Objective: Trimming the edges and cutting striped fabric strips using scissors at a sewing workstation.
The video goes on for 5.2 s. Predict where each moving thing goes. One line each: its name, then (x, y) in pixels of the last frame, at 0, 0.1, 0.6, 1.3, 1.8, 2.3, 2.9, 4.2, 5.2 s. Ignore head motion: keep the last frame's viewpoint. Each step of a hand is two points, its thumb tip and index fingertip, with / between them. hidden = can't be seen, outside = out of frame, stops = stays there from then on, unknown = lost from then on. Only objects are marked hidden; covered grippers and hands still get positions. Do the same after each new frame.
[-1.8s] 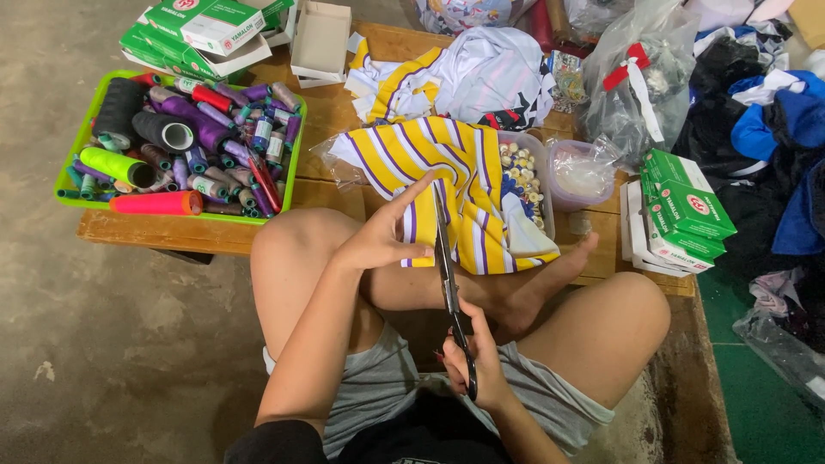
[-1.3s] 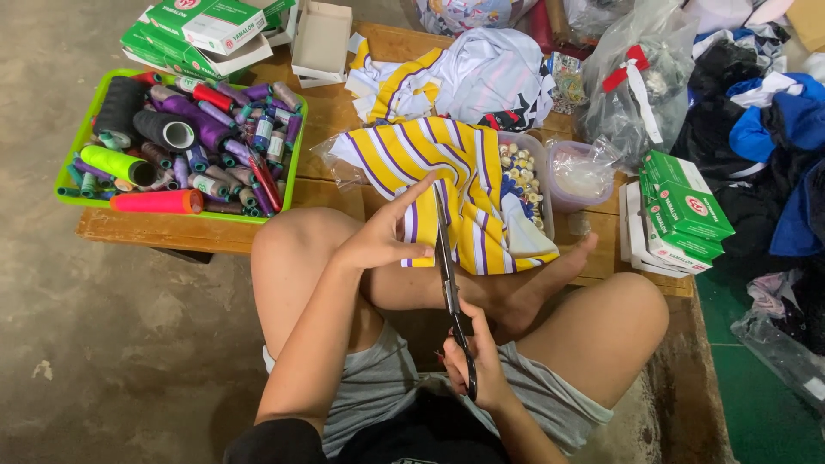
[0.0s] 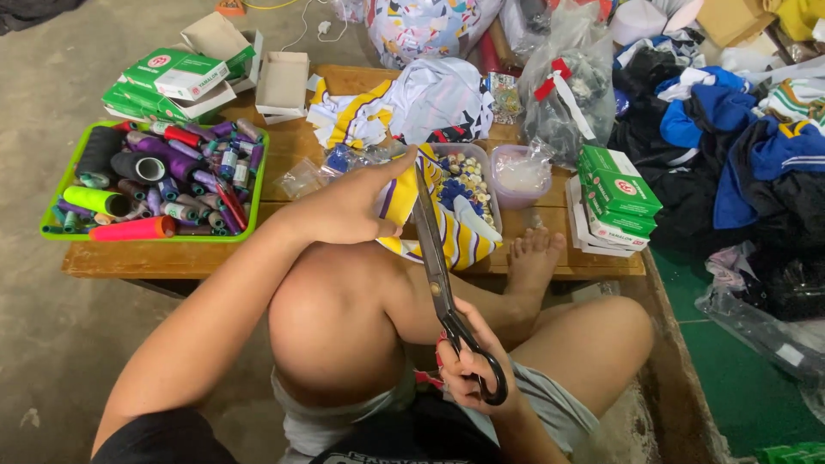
large black-handled scissors: (442, 296) (442, 295) (432, 299) (430, 269) (424, 271) (425, 279) (429, 285) stops
yellow, white and purple striped fabric: (432, 215) (432, 214) (421, 202) (420, 196) (410, 194) stops
left hand: (396, 231)/(416, 149) (390, 229)/(415, 148) (401, 196)/(409, 143) (409, 205)/(406, 141) (403, 211)/(398, 142) (404, 221)/(399, 147) (411, 230)/(409, 156) (411, 218)/(408, 157) (408, 227)/(409, 165)
right hand: (460, 352)/(439, 295) (462, 358)/(442, 296) (449, 369)/(437, 301) (430, 314)/(432, 269) (423, 320)/(427, 274) (423, 328)/(427, 280) (423, 329)/(431, 288) (427, 337)/(435, 290) (420, 337)/(431, 294)

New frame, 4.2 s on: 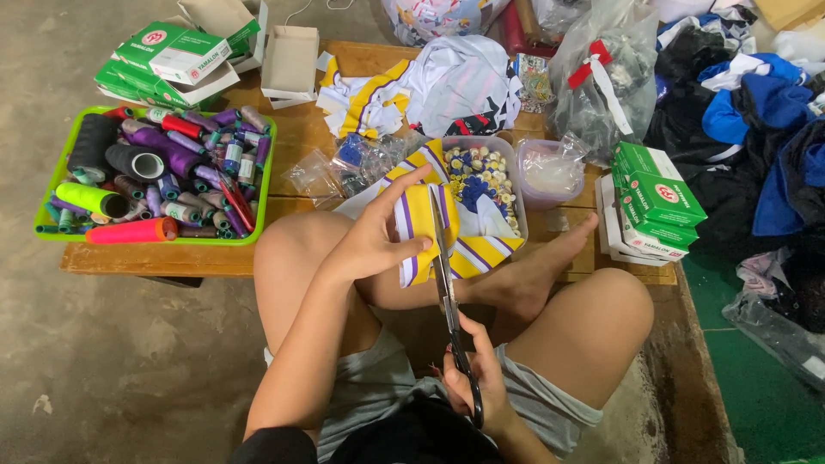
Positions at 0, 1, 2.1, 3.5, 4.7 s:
left hand: (433, 241)/(431, 170) (429, 250)/(431, 179) (425, 261)/(426, 185) (415, 223)/(426, 186) (427, 244)/(427, 176)
right hand: (445, 369)/(454, 312) (437, 366)/(448, 314) (439, 374)/(447, 314) (451, 377)/(454, 319) (468, 390)/(454, 311)

